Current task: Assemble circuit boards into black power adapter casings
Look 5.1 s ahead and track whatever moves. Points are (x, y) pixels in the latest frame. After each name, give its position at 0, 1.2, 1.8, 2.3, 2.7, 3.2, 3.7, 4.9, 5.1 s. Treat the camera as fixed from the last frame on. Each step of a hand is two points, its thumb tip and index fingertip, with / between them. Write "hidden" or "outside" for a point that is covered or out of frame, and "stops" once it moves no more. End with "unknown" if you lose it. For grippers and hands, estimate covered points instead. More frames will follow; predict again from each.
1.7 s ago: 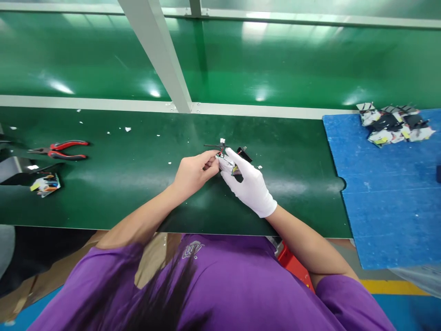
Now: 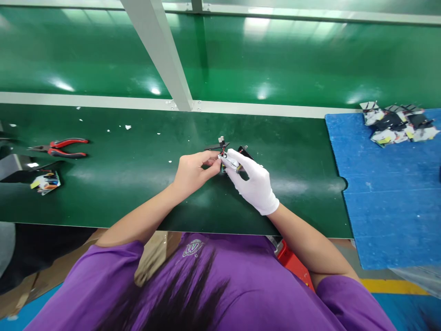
left hand: (216, 160)/(222, 158) (215, 159)/(216, 165) (214, 159)/(217, 164) (218, 155)/(221, 154) (223, 154)/(224, 156) (220, 156)/(228, 152) (223, 157)/(226, 156) (221, 156)/(226, 156) (222, 153)/(226, 154)
right hand: (229, 167)/(225, 150) (227, 171)/(223, 152) (225, 169)/(224, 152) (235, 161)/(233, 147) (234, 161)/(230, 149) (228, 164)/(232, 154) (223, 170)/(231, 151) (228, 166)/(226, 148) (228, 166)/(226, 148)

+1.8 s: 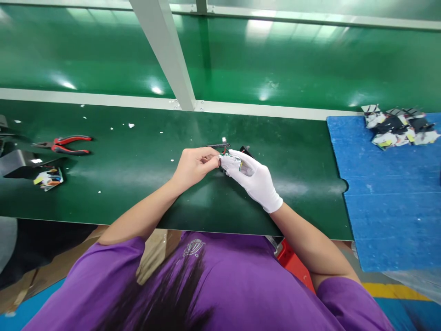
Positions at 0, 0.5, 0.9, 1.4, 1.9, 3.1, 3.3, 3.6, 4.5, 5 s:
left hand: (216, 158)/(219, 163) (220, 155)/(223, 154) (226, 154)/(227, 155) (223, 156)/(230, 152) (226, 157)/(228, 156) (224, 155)/(228, 155) (225, 152)/(228, 154) (226, 154)/(229, 154) (226, 158)/(227, 159) (226, 159)/(227, 158)
right hand: (227, 169)/(226, 152) (238, 160)/(236, 147) (237, 160)/(232, 149) (230, 163)/(234, 154) (226, 169)/(233, 151) (230, 165)/(228, 148) (230, 165)/(229, 148) (230, 166)/(228, 148) (231, 168)/(235, 156) (224, 170)/(232, 158)

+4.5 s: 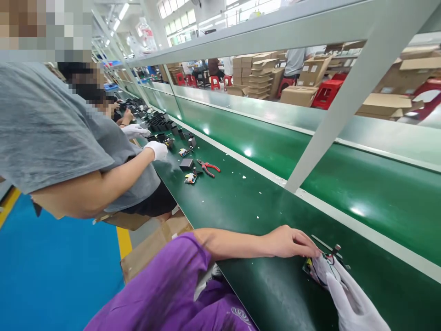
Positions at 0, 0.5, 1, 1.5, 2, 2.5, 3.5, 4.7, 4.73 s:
white-coated circuit board with black plug plate: (322, 268) (321, 265) (320, 261) (335, 271) (336, 271) (332, 266) (323, 255) (333, 270) (333, 270)
left hand: (321, 257)/(319, 259) (317, 256)/(320, 257) (311, 251)/(317, 256) (324, 254)/(316, 250) (330, 259)/(321, 254) (330, 263)/(321, 251) (332, 254)/(327, 253) (328, 281)/(327, 270) (328, 282)/(327, 271)
right hand: (325, 272)/(326, 261) (319, 269)/(322, 260) (320, 270)/(320, 252) (361, 275)/(336, 257) (362, 270)/(331, 253) (357, 273)/(331, 248) (322, 271)/(330, 250) (322, 270)/(335, 261) (321, 270)/(335, 261)

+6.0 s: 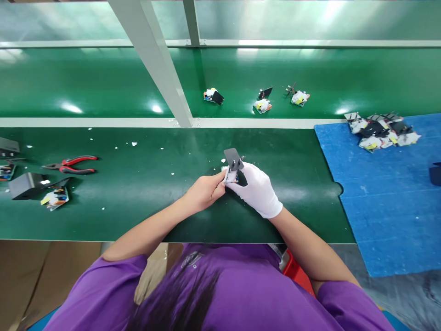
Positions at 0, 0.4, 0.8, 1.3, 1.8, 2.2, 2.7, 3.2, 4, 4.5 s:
left hand: (222, 183)/(232, 180) (230, 180)/(229, 166) (233, 182)/(231, 168) (230, 184)/(231, 168) (222, 184)/(234, 176) (220, 177)/(232, 167) (232, 179)/(232, 167) (230, 183)/(232, 169) (226, 185)/(232, 173) (228, 181)/(233, 170)
right hand: (227, 177)/(229, 166) (229, 176)/(237, 158) (228, 179)/(233, 163) (227, 180)/(232, 167) (227, 178)/(229, 165) (229, 177)/(235, 158) (227, 178)/(231, 160) (228, 179)/(230, 165) (227, 180)/(229, 171) (227, 180)/(230, 161)

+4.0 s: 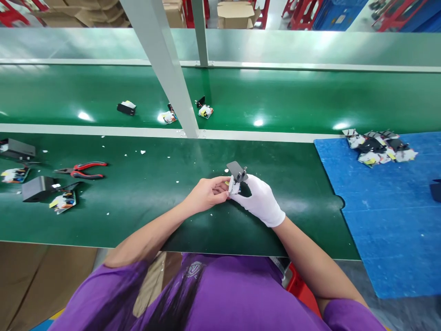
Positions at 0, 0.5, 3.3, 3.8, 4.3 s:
white-coated circuit board with black plug plate: (235, 182) (235, 180) (233, 179) (230, 182) (226, 186)
left hand: (229, 194)/(236, 182) (232, 190)/(236, 180) (216, 168)/(220, 171) unknown
right hand: (231, 189)/(233, 180) (230, 189)/(234, 171) (222, 193)/(225, 173) unknown

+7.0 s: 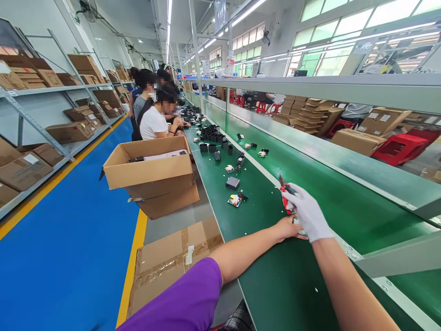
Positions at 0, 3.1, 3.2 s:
white-coated circuit board with black plug plate: (298, 223) outside outside
red-handled pliers: (286, 196) outside outside
left hand: (310, 228)/(307, 222) outside outside
right hand: (283, 192)/(286, 187) outside outside

